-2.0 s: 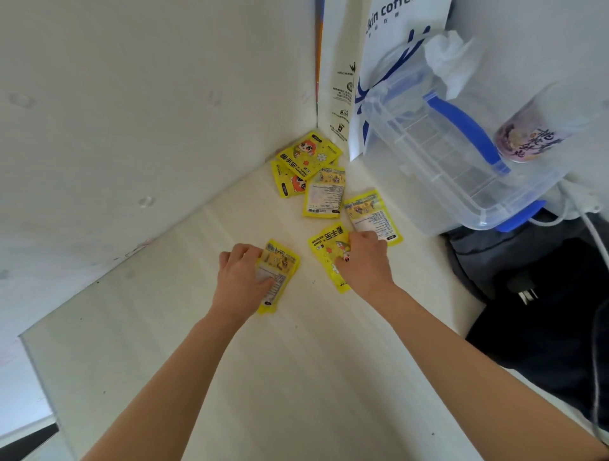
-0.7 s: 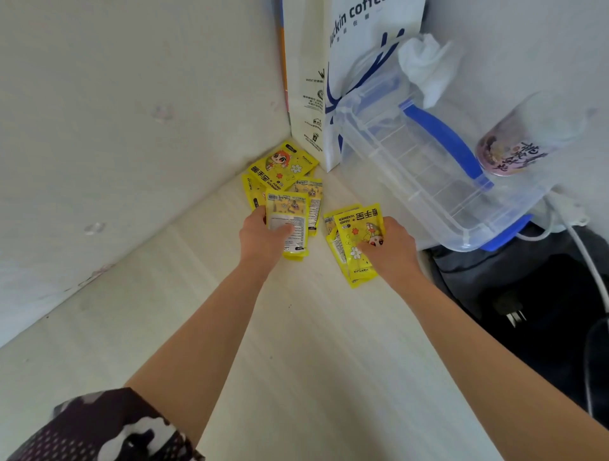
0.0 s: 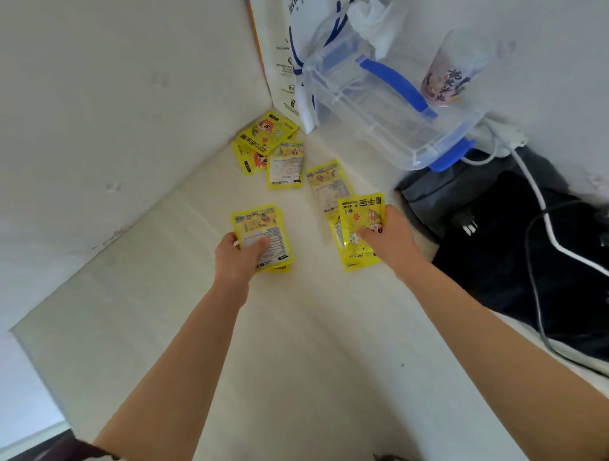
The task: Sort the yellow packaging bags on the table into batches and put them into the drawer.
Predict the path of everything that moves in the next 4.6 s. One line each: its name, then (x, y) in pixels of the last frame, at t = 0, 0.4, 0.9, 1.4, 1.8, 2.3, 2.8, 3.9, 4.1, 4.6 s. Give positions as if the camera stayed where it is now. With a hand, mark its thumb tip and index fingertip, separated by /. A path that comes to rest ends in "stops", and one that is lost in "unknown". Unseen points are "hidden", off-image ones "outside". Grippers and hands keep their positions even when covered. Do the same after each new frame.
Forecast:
bunch of yellow packets: (263, 239) (273, 337) outside outside outside outside outside outside hidden hidden
bunch of yellow packets: (361, 230) (369, 348) outside outside outside outside outside outside outside hidden
left hand: (268, 240)/(256, 233) (278, 334)/(274, 319) outside outside outside outside outside outside outside outside
right hand: (357, 230)/(370, 222) (362, 351)/(376, 338) outside outside outside outside outside outside outside outside

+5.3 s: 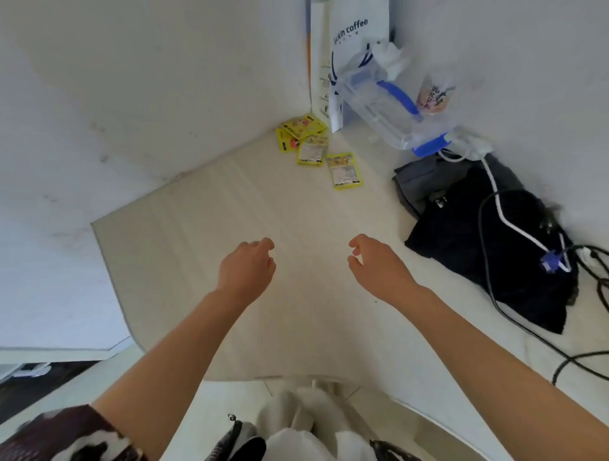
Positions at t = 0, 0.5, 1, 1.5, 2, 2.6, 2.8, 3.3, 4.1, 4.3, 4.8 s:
bunch of yellow packets: (312, 149) (312, 149) (315, 148) (302, 169) (283, 137) (288, 142) (278, 151) (265, 168) (253, 186) (244, 187) (245, 216)
bunch of yellow packets: (344, 170) (344, 170) (340, 171) (339, 178) (316, 123) (309, 126) (313, 139) (301, 146) (288, 162) (285, 168) (307, 199)
left hand: (268, 252)/(270, 242) (286, 170)/(284, 166) (316, 148)/(295, 145) (302, 171)/(292, 168) (277, 139)/(277, 137) (282, 140)/(281, 140) (275, 152)/(271, 151) (255, 161)/(252, 163) (248, 177)/(243, 175) (239, 183)/(233, 183) (241, 215)/(240, 216)
right hand: (351, 254)/(351, 242) (345, 173)/(349, 168) (337, 170)/(354, 159) (334, 178)/(346, 169) (315, 121)/(317, 120) (312, 127)/(315, 127) (321, 139)/(321, 141) (298, 148)/(306, 135) (282, 161)/(285, 147) (283, 166)/(285, 152) (302, 193)/(313, 186)

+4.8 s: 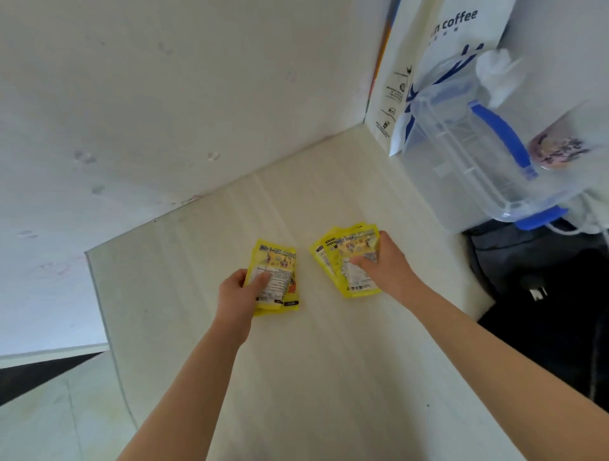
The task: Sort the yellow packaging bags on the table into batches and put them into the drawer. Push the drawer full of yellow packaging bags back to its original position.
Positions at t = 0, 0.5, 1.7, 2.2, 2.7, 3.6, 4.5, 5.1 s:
bunch of yellow packets: (273, 277) (309, 427) outside outside outside outside outside outside
bunch of yellow packets: (354, 260) (404, 454) outside outside outside outside outside outside
left hand: (269, 277)/(267, 276) (301, 416)/(300, 404) outside outside outside outside outside outside
right hand: (350, 257)/(364, 244) (407, 447)/(416, 431) outside outside outside outside outside outside

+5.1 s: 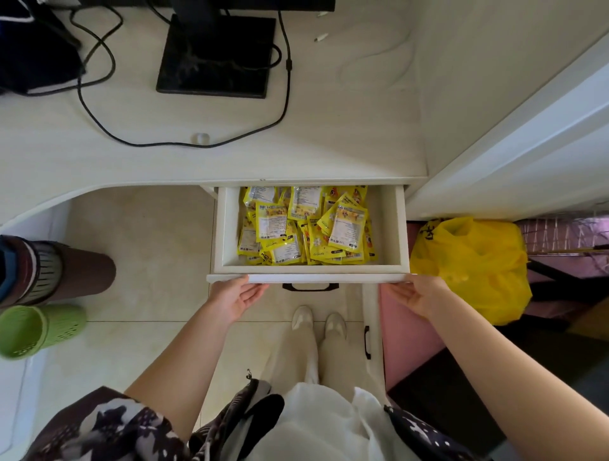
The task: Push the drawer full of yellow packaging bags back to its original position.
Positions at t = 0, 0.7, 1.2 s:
white drawer with black handle: (309, 228) (309, 196) (308, 192)
left hand: (252, 279)/(256, 278) (254, 203)/(256, 203) (258, 198)/(242, 190)
right hand: (402, 281)/(400, 279) (392, 205)/(388, 201) (393, 189)/(388, 188)

